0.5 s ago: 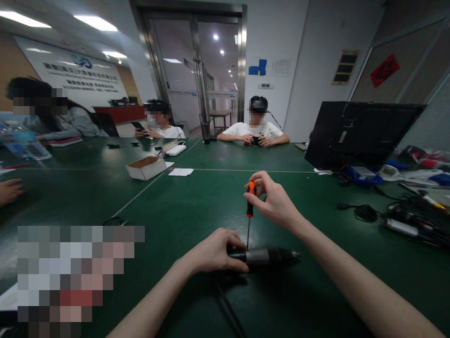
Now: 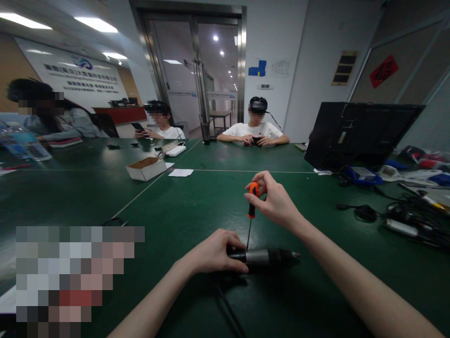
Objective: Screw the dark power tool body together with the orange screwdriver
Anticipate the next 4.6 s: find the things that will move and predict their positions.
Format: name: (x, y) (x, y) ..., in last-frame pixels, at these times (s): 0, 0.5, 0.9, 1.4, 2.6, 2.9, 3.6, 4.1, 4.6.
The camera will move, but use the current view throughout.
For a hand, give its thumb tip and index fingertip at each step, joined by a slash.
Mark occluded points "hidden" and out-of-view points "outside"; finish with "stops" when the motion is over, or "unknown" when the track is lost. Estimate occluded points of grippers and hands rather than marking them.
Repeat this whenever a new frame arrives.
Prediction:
right hand: (245, 196)/(252, 185) (245, 197)/(251, 183) (247, 195)/(244, 184) (246, 196)/(243, 185) (245, 197)/(250, 185) (248, 196)/(244, 185) stops

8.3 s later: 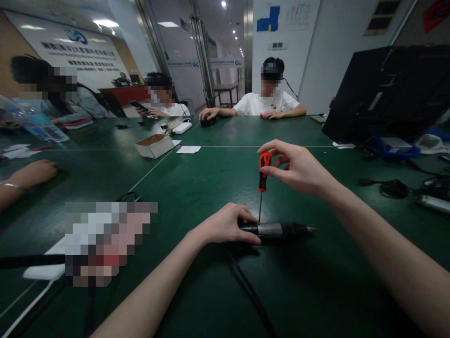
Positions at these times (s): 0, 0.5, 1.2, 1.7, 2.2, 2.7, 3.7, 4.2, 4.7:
orange and black screwdriver: (263, 183) (260, 182) (268, 178) (264, 210) (266, 205) (290, 230) hidden hidden hidden
left hand: (262, 245)/(259, 233) (262, 244)/(258, 232) (262, 244)/(259, 233) (261, 244)/(256, 234) (259, 250)/(260, 231) (259, 253)/(264, 232) (258, 213)/(254, 220) stops
right hand: (263, 171)/(258, 156) (260, 170)/(255, 154) (262, 186)/(257, 183) (261, 220)/(262, 223) (264, 215)/(262, 214) (282, 246)/(281, 235) unknown

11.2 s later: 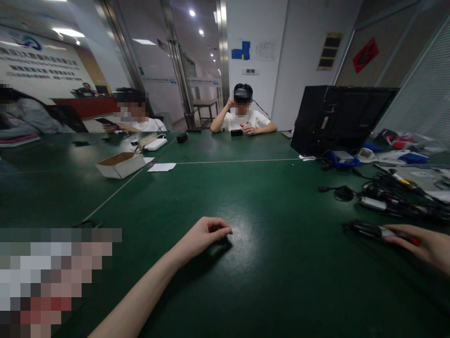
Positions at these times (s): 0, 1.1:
orange and black screwdriver: (416, 241) (281, 243)
dark corded power tool with silver band: (387, 233) (225, 251)
left hand: (234, 232)/(231, 238) (225, 270)/(226, 244)
right hand: (383, 237)/(376, 230) (227, 259)/(230, 249)

